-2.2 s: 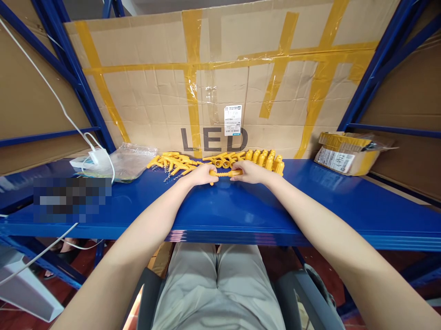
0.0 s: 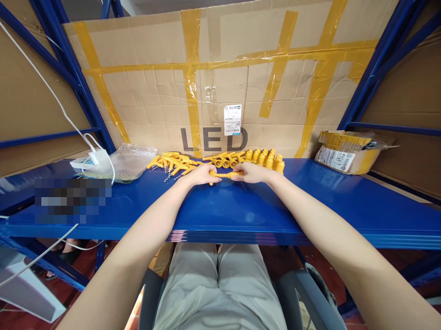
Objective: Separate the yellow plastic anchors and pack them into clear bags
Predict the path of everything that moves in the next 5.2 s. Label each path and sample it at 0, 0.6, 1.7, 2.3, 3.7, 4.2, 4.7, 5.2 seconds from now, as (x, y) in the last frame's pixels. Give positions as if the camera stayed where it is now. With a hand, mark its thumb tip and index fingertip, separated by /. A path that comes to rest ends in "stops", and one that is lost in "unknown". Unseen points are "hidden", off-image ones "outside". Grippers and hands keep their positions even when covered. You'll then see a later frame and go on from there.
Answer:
right hand: (232, 180)/(235, 178) (232, 181)/(236, 177) (229, 177)/(235, 179) (232, 180)/(235, 177) (229, 178)/(237, 182) (230, 179)/(237, 182) (230, 178)/(238, 182) (230, 175)/(229, 171)

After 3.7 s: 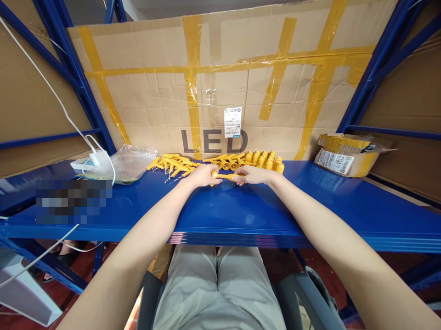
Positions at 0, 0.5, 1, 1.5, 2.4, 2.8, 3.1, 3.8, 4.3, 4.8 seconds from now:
yellow T-handle corkscrew: (218, 176) (218, 176) (218, 177) (215, 172) (209, 149) hidden hidden hidden hidden hidden
yellow plastic sleeve: (236, 178) (236, 178) (236, 179) (233, 172) (222, 154) hidden hidden hidden hidden hidden
left hand: (221, 181)/(216, 177) (222, 183)/(217, 177) (222, 183)/(217, 178) (217, 178)/(217, 171) (204, 167)/(204, 159) (204, 172)/(204, 170) (203, 171)/(204, 168) (212, 171)/(209, 172) (209, 167)/(205, 170) (207, 168)/(203, 169)
right hand: (229, 180)/(237, 184) (230, 181)/(237, 184) (230, 180)/(238, 184) (230, 177)/(229, 173) (222, 155)/(215, 151) (211, 160)/(207, 159) (212, 163)/(207, 160) (213, 164)/(210, 160) (211, 168)/(207, 161) (239, 162)/(237, 156)

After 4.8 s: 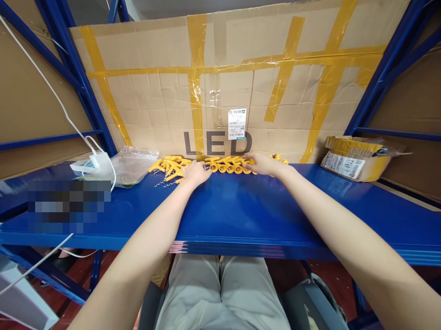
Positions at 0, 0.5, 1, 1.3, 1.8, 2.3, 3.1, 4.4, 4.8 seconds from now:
yellow plastic sleeve: hidden (272, 173) (257, 178) (248, 174) (247, 174) (247, 177) (244, 178) (240, 179) (238, 179)
left hand: (210, 170)/(206, 172) (211, 172)/(206, 173) (209, 167)/(203, 163) (212, 167)/(211, 164) (212, 183)/(220, 176) (211, 182)/(219, 178) (215, 183)/(217, 180) stops
right hand: (244, 164)/(241, 158) (271, 171)/(271, 166) (254, 175)/(257, 171) (243, 183)/(249, 177) (245, 180)/(244, 175) (250, 181)/(244, 176) (246, 182)/(244, 178) (241, 183)/(234, 179) (240, 184)/(235, 182)

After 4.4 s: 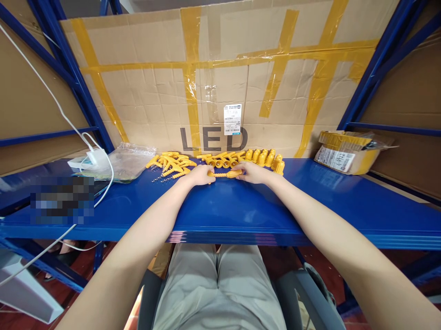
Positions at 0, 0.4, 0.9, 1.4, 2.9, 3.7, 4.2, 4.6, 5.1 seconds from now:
left hand: (212, 179)/(213, 177) (211, 180)/(212, 177) (212, 179)/(213, 177) (213, 179)/(213, 178) (215, 178)/(214, 175) (215, 179)/(214, 175) (216, 177)/(216, 173) (217, 174)/(218, 171) (218, 175)/(219, 168)
right hand: (236, 177)/(229, 173) (235, 178)/(230, 177) (235, 180)/(234, 171) (230, 178)/(231, 178) (232, 181)/(233, 171) (231, 178)/(234, 175) (230, 176)/(235, 178) stops

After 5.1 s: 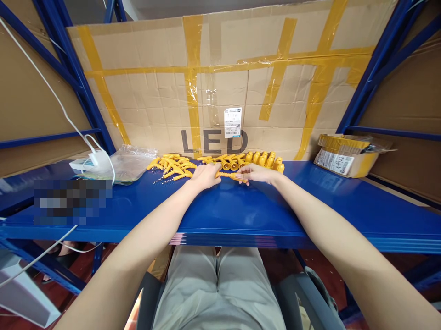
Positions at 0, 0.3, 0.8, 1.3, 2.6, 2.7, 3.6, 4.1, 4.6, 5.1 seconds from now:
yellow T-handle corkscrew: (220, 174) (219, 175) (218, 175) (219, 175) (222, 172) (222, 173) (224, 155) (244, 149) hidden hidden
yellow plastic sleeve: (240, 177) (238, 176) (236, 175) (236, 175) (240, 179) (240, 179) (241, 160) (258, 148) (246, 158) (247, 160)
left hand: (218, 177)/(219, 170) (218, 178)/(218, 172) (221, 180)/(216, 174) (221, 179)/(216, 174) (225, 180)/(220, 169) (225, 180)/(221, 170) (214, 173)/(211, 167) (214, 174)/(210, 173) stops
right hand: (234, 177)/(238, 182) (231, 177)/(236, 181) (231, 182)/(234, 178) (232, 182)/(235, 179) (235, 175)/(237, 183) (235, 175)/(238, 183) (237, 164)/(237, 159) (251, 149)/(253, 144) (247, 161)/(240, 156) (246, 162)/(241, 154)

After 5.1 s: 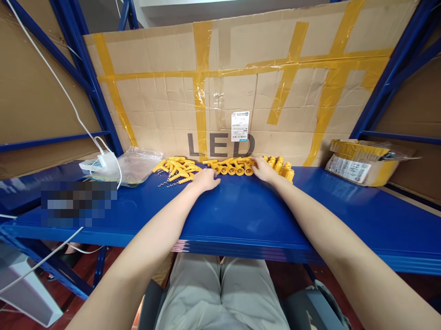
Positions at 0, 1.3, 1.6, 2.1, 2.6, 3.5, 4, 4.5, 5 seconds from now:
yellow plastic sleeve: (289, 176) (289, 176) (288, 176) (273, 179) (272, 179) (270, 176) (269, 174) (262, 174) (250, 179)
yellow T-handle corkscrew: (187, 180) (187, 180) (187, 180) (187, 180) (193, 180) (204, 180) (208, 182) (215, 181) (219, 182)
left hand: (220, 180)/(216, 178) (220, 180)/(216, 178) (220, 180)/(217, 178) (221, 180)/(216, 178) (197, 178)/(195, 167) (206, 178)/(205, 172) (203, 182)/(208, 178) (214, 183)/(215, 181) (218, 183)/(218, 182)
right hand: (253, 166)/(248, 158) (285, 163)/(285, 160) (285, 176)/(286, 176) (263, 186)/(268, 183) (267, 183)/(269, 178) unknown

